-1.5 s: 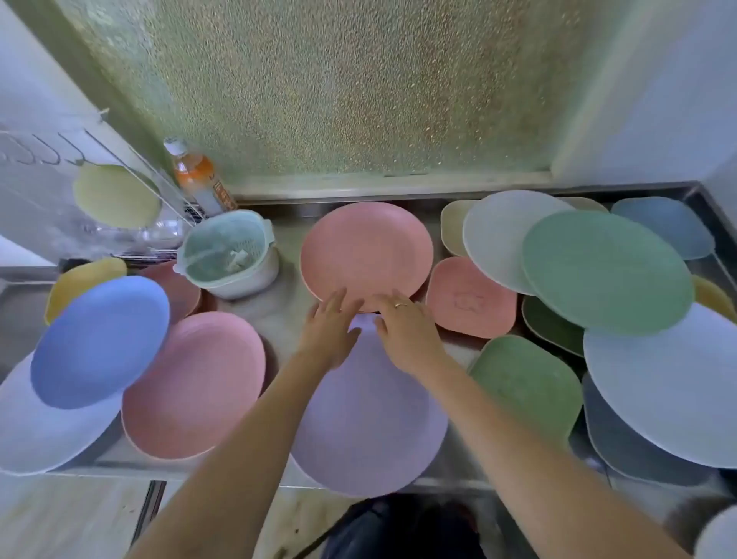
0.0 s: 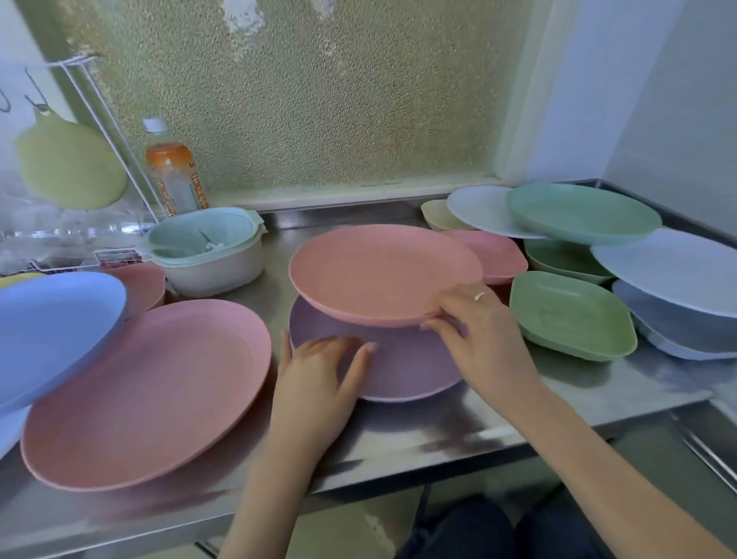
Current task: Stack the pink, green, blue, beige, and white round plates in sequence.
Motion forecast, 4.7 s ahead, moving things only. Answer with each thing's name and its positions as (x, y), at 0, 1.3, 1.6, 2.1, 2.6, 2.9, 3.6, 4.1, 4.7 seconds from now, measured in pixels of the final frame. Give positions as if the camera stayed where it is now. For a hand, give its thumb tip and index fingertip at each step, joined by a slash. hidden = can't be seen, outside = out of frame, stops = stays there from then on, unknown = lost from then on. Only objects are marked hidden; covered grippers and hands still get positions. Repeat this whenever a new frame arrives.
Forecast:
large pink round plate: (385, 273) (364, 374) stops
green round plate: (582, 212) (582, 212) (580, 208) (439, 226) (399, 295) (399, 296) (379, 347) stops
pink round plate: (150, 392) (150, 392) (150, 392) (150, 392) (150, 392) (150, 392) (150, 392) (183, 369) (379, 278)
blue round plate: (46, 334) (46, 334) (46, 334) (46, 334) (46, 334) (46, 334) (46, 334) (21, 340) (145, 284)
left hand: (367, 344)/(367, 352) (322, 288)/(314, 272) (318, 285)/(311, 271) (312, 286)/(328, 282) (308, 286)/(319, 277) (312, 291)/(313, 275) (73, 362)/(77, 327) (56, 390)/(83, 395) (177, 346)/(189, 332)
right hand: (429, 322)/(434, 326) (548, 235)/(542, 217) (566, 231)/(550, 224) (460, 277)/(435, 260) (408, 348)/(385, 339) (399, 345)/(385, 344) (226, 436)/(195, 416) (250, 418)/(236, 424) (404, 334)/(390, 327)

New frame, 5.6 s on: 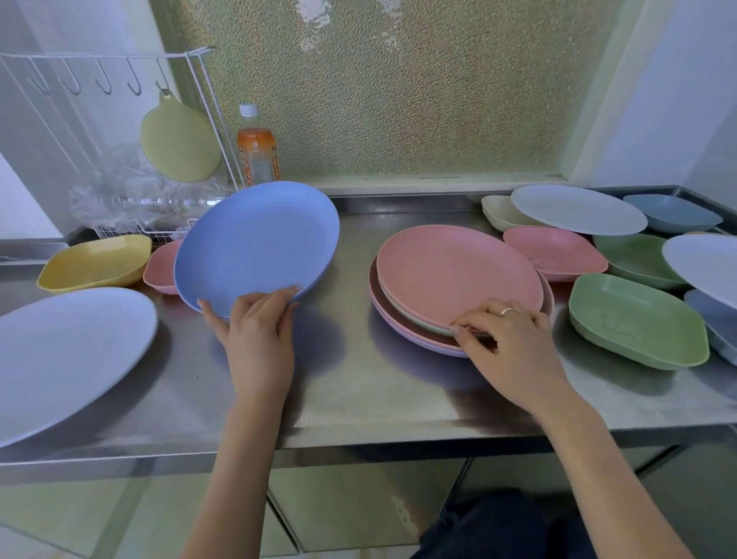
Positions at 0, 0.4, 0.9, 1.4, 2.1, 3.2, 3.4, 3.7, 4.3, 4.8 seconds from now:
pink round plate: (458, 277) (447, 328) stops
blue round plate: (257, 248) (265, 247) (390, 237) (467, 271) (463, 274) (451, 321) stops
beige round plate: outside outside outside outside outside outside outside outside (459, 264) (455, 267)
left hand: (284, 308)/(292, 293) (291, 306)/(299, 294) (374, 282)/(363, 249) (408, 253)/(383, 233) (383, 276)/(369, 230) outside outside outside (389, 255)/(379, 239) (379, 253)/(371, 233)
right hand: (459, 325)/(453, 328) (352, 305)/(317, 256) (429, 291)/(418, 283) (490, 319)/(481, 319) (480, 326)/(476, 317) outside outside outside (483, 314)/(461, 301) (531, 268)/(526, 246)

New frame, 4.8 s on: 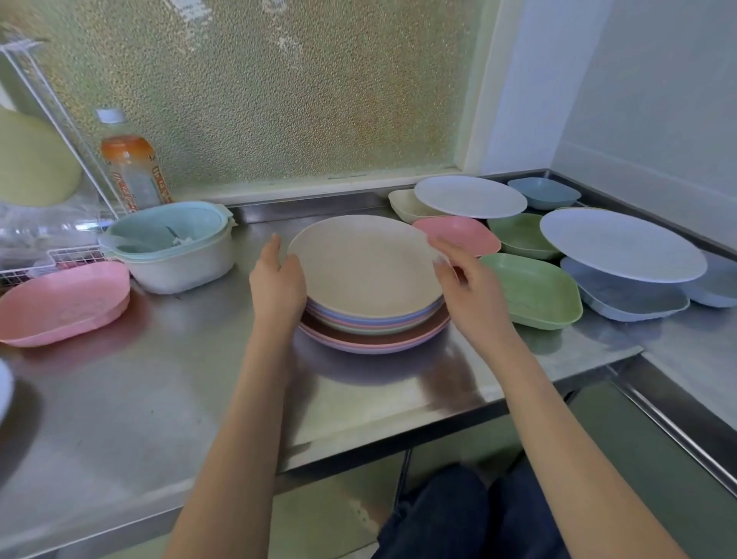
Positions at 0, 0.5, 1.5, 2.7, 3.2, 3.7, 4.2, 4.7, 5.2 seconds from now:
white round plate: (622, 244) (622, 244) (558, 223) (374, 261) (380, 273) stops
white round plate: (470, 196) (470, 196) (470, 196) (470, 196) (470, 196) (470, 196) (467, 184) (386, 222) (375, 263)
left hand: (288, 262)/(277, 241) (289, 261)/(299, 239) (290, 259)/(294, 236) (293, 258)/(303, 240) (291, 250)/(310, 238) (434, 208)/(442, 199) (436, 201)/(451, 189) (323, 213)/(316, 189) (298, 244)/(302, 224)
right hand: (435, 257)/(427, 237) (486, 254)/(479, 233) (572, 234)/(561, 222) (378, 312)/(360, 301) (396, 280)/(378, 274) (462, 214)/(462, 197) (493, 199)/(485, 198) (443, 263)/(420, 249) (413, 311)/(400, 302)

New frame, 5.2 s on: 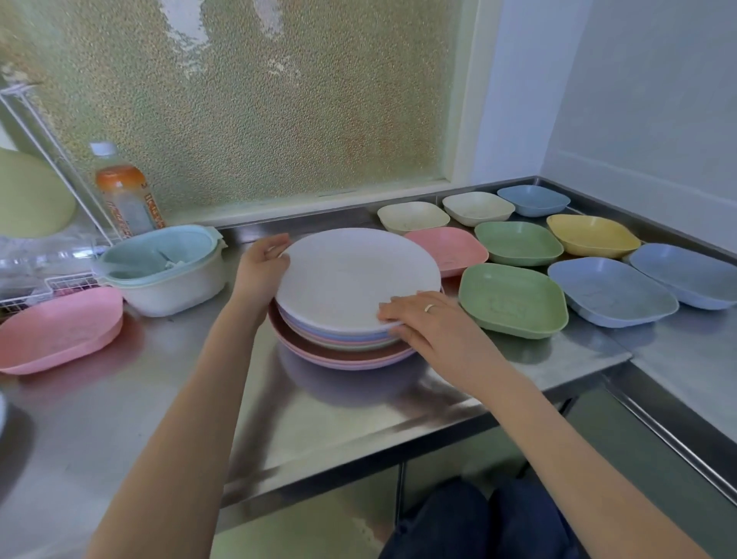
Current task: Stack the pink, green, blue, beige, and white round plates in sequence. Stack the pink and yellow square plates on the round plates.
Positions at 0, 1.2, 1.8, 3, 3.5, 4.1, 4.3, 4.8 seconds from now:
large purple round plate: (346, 368) (346, 368) (346, 368) (346, 368) (361, 366) (246, 413) (233, 420) (215, 428)
large pink round plate: (346, 357) (346, 357) (346, 357) (346, 357) (360, 357) (242, 404) (229, 410) (212, 416)
green round plate: (346, 348) (346, 348) (346, 348) (346, 348) (359, 349) (239, 394) (226, 400) (215, 404)
pink round plate: hidden hidden hidden hidden (357, 343) (233, 390) (221, 396) (216, 398)
blue round plate: (346, 341) (346, 341) (346, 341) (346, 341) (358, 337) (238, 381) (226, 386) (214, 392)
white round plate: hidden outside outside (353, 267) (351, 271) (201, 315) (182, 322) (183, 367)
left hand: (284, 262)/(287, 243) outside outside (376, 308)/(381, 300) (295, 278)/(286, 249) (130, 341)/(119, 302) (114, 346)/(106, 306) (88, 366)/(83, 339)
right hand: (393, 325)/(383, 316) (351, 290)/(359, 264) (354, 297)/(357, 273) (434, 287)/(418, 274) (429, 275)/(429, 260) (312, 301)/(308, 286) (304, 303)/(314, 279) (314, 299)/(315, 275)

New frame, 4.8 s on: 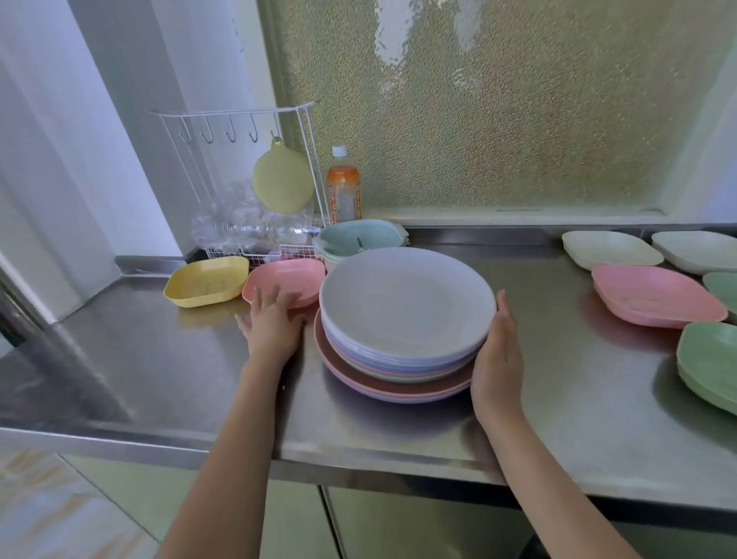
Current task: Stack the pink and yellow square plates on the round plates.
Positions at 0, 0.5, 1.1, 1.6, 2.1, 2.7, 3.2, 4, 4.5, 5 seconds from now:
pink square plate: (284, 280) (282, 282) (327, 234) (405, 283) (405, 290) stops
yellow square plate: (206, 281) (206, 281) (206, 281) (206, 281) (206, 281) (214, 286) (377, 210) (417, 284) (403, 273) (407, 283)
left hand: (299, 316)/(298, 295) (292, 295)/(297, 291) (351, 248)/(348, 253) (433, 307)/(434, 313) (335, 254)/(326, 237) (232, 302)/(241, 301) (366, 251)/(368, 246) (409, 318)/(416, 301) (468, 306)/(480, 292) (381, 221)/(387, 206)

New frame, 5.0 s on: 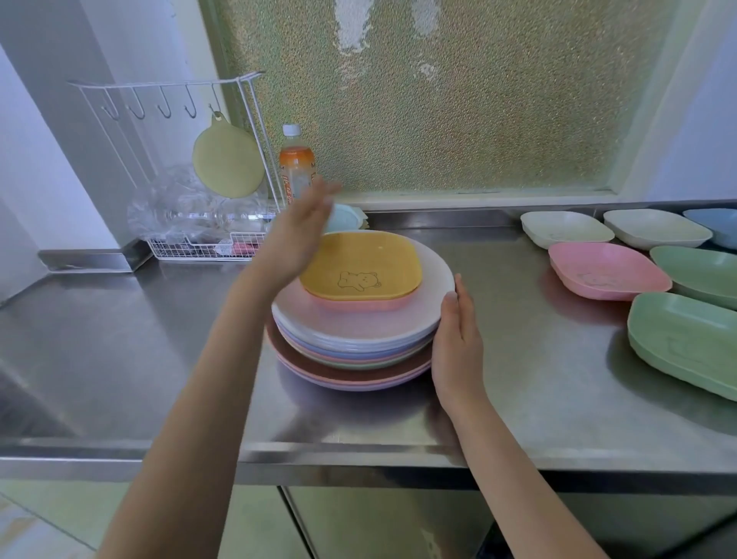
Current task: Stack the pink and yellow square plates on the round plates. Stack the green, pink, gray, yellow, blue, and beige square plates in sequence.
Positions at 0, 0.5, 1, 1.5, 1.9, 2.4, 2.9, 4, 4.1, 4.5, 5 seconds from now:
large purple round plate: (357, 388) (372, 384) (487, 368) (485, 345) stops
large pink round plate: (357, 377) (372, 373) (488, 358) (487, 336) stops
green round plate: (358, 368) (372, 363) (486, 350) (485, 334) stops
pink round plate: (358, 362) (372, 357) (486, 344) (486, 331) stops
blue round plate: (359, 356) (374, 351) (486, 338) (485, 329) stops
white round plate: (362, 323) (378, 317) (488, 311) stops
pink square plate: (360, 304) (381, 296) (515, 280) (501, 254) stops
yellow square plate: (362, 265) (378, 261) (507, 248) (498, 253) stops
green square plate: (686, 342) (686, 342) (686, 342) (686, 342) (686, 263) (544, 170) (509, 217) stops
pink square plate: (608, 270) (608, 270) (608, 270) (608, 270) (608, 270) (608, 270) (608, 270) (581, 194) (542, 212) (508, 251) (550, 254)
left hand: (330, 199)/(338, 183) (301, 279)/(326, 280) (407, 270)/(431, 281) (425, 249)/(439, 259) (418, 241)/(437, 260) (419, 242)/(439, 257) (423, 243)/(433, 256) (419, 245)/(438, 259) (420, 245)/(439, 259) (419, 246)/(436, 259) (451, 250)/(474, 263)
right hand: (455, 292)/(458, 270) (471, 291)/(474, 268) (592, 290)/(583, 269) (653, 335)/(658, 296) (662, 345)/(630, 336) (499, 269)/(482, 244) (505, 239)/(490, 247) (581, 223)/(565, 208) (539, 245)/(521, 228) (513, 270)/(495, 273) outside

